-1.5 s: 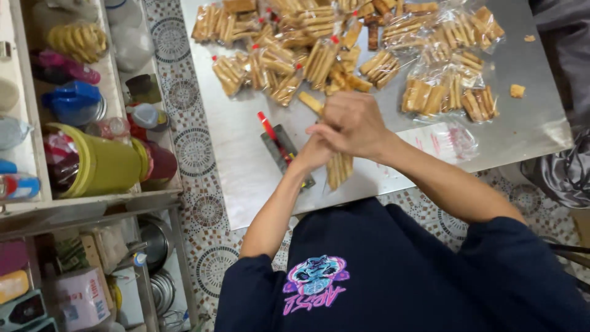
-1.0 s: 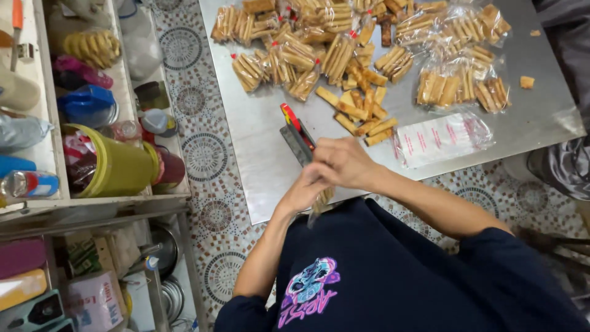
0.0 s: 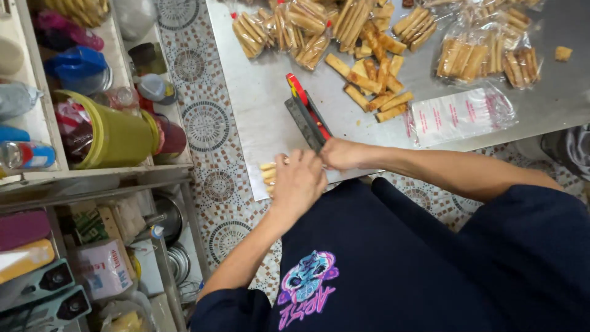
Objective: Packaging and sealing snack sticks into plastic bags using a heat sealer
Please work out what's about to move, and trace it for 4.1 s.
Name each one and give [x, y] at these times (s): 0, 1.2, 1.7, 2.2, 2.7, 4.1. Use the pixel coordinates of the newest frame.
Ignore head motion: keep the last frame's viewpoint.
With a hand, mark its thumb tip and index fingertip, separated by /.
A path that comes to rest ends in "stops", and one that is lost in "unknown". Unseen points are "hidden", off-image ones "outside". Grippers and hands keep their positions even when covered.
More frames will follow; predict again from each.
clear bag of snack sticks: [275, 177] [300, 173] [313, 183] [391, 108] hidden hidden
clear bag of snack sticks: [459, 58] [459, 58] [459, 58] [459, 58] [457, 60] [327, 186]
left hand: [322, 175]/[317, 171] [324, 155]/[326, 154] [325, 190]/[339, 178] [401, 111]/[401, 94] unknown
right hand: [322, 161]/[330, 167] [342, 149]/[349, 153] [337, 159]/[333, 146] [463, 96]/[458, 102] [475, 48]/[482, 46] [306, 137]/[326, 138]

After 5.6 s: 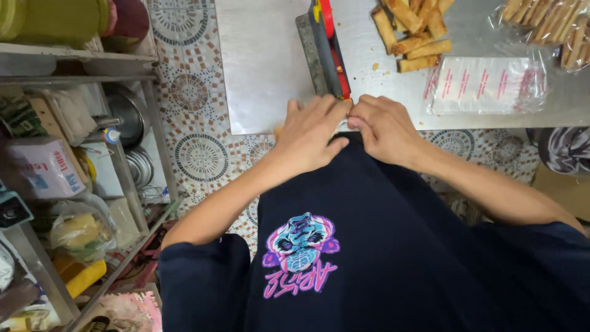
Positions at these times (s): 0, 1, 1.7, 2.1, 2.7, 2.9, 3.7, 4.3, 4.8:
clear bag of snack sticks: [290, 132] [293, 105] [417, 128] [455, 15] outside stops
clear bag of snack sticks: outside outside outside outside outside outside [366, 120] [339, 135] [347, 146]
left hand: [344, 141]/[351, 108] [324, 92]/[325, 90] [435, 127]/[423, 123] [494, 15]/[491, 15] outside outside [403, 100]/[413, 91] [365, 140]/[375, 119] [395, 132]/[399, 126]
right hand: [344, 123]/[352, 125] [346, 87]/[350, 91] [466, 98]/[459, 111] [552, 78]/[540, 82] [541, 114]/[541, 106] [546, 35]/outside [422, 104]/[446, 68] [371, 87]/[381, 84] [371, 97]/[405, 101]

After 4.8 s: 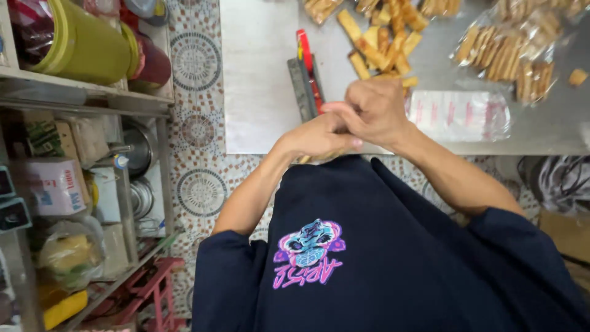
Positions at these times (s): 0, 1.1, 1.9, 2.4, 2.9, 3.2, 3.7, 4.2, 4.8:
clear bag of snack sticks: [318, 154] [310, 177] [277, 132] [272, 137] [366, 138] [417, 112] [441, 61] stops
clear bag of snack sticks: [477, 45] [477, 45] [477, 45] [477, 45] [477, 45] [477, 45] [490, 41] [461, 76] [316, 135]
left hand: [360, 141]/[365, 138] [337, 156]/[342, 160] [317, 118]/[315, 117] [299, 130]/[302, 133] [378, 152]/[368, 133] [430, 125]/[425, 107] [495, 19]/[490, 16] [455, 63]/[447, 59] [340, 117]/[346, 120]
right hand: [327, 102]/[358, 108] [345, 158]/[340, 152] [331, 116]/[331, 127] [335, 116]/[332, 116] [391, 125]/[394, 126] [452, 115]/[452, 111] [529, 139]/[527, 133] [461, 61]/[455, 69] [318, 97]/[334, 80]

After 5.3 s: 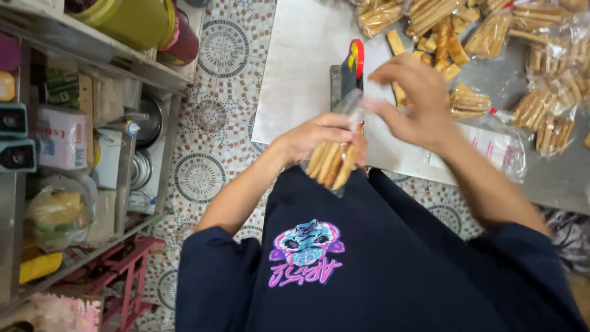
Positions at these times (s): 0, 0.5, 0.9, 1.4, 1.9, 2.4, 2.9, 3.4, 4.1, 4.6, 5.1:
clear bag of snack sticks: [489, 34] [489, 34] [489, 34] [489, 34] [489, 34] [489, 34] [489, 34] [489, 34] [506, 16] outside outside
clear bag of snack sticks: [469, 101] [469, 101] [469, 101] [469, 101] [469, 101] [469, 101] [469, 101] [477, 101] outside hidden hidden
clear bag of snack sticks: [334, 161] [297, 138] [313, 170] [311, 141] [307, 156] [391, 172] [452, 113] [468, 113] outside hidden hidden
clear bag of snack sticks: hidden hidden hidden hidden hidden hidden hidden [548, 10] [548, 10] outside [588, 7]
left hand: [362, 145]/[366, 141] [344, 128]/[347, 129] [339, 152]/[350, 149] [356, 132]/[354, 132] [329, 153]/[329, 151] [412, 170]/[409, 165] [468, 131]/[479, 125] [474, 111]/[478, 95] outside outside [531, 40]/[540, 11]
right hand: [360, 109]/[369, 101] [358, 128]/[353, 133] [349, 149]/[333, 138] [365, 133]/[365, 144] [371, 121]/[371, 120] [412, 145]/[420, 148] [500, 127]/[510, 118] [493, 91]/[492, 90] [496, 22]/[509, 18] [583, 2]/outside outside

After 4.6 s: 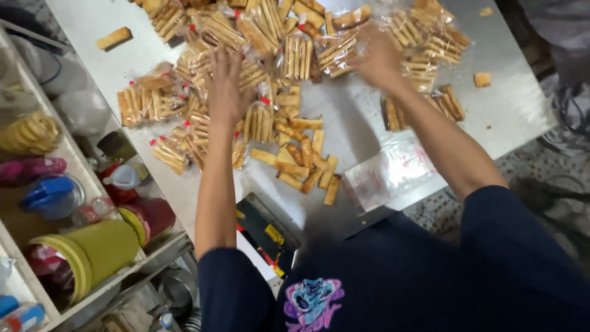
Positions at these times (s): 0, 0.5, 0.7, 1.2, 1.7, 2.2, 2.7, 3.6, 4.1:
clear bag of snack sticks: [337, 53] [348, 59] [366, 92] [364, 231] outside outside outside outside [290, 323]
left hand: [254, 86]/[239, 47] [315, 153]/[301, 135] [374, 118]/[320, 83] [373, 214]/[365, 195] outside/[289, 317] outside outside outside/[288, 330] [301, 316]/[291, 310]
right hand: [341, 65]/[353, 36] [347, 44]/[359, 49] [325, 85]/[360, 77] [361, 241]/[346, 206] outside outside outside outside/[284, 327] [287, 312]/[297, 306]

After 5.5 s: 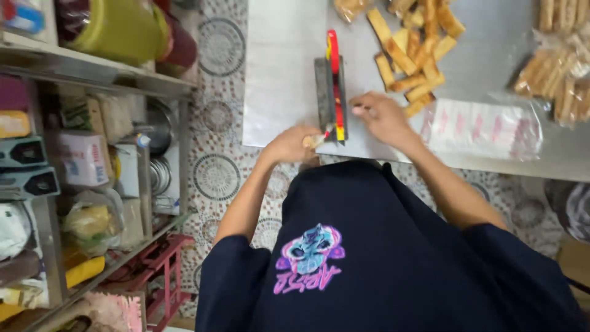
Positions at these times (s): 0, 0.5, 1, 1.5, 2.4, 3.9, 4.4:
clear bag of snack sticks: [311, 148] [378, 156] [475, 15] outside stops
clear bag of darker snack sticks: [573, 100] [573, 100] [573, 100] [588, 90] [311, 168] [279, 182] [287, 199]
left hand: [319, 145]/[327, 132] [401, 175]/[408, 155] [492, 46]/outside [443, 143]/[448, 128] [331, 172]/[335, 156] [305, 158]/[309, 159] [300, 173]/[312, 173]
right hand: [352, 105]/[348, 101] [417, 144]/[418, 149] [576, 115]/[582, 111] [574, 93]/outside [301, 163]/[305, 166] [270, 168]/[262, 152] [313, 177]/[279, 172]

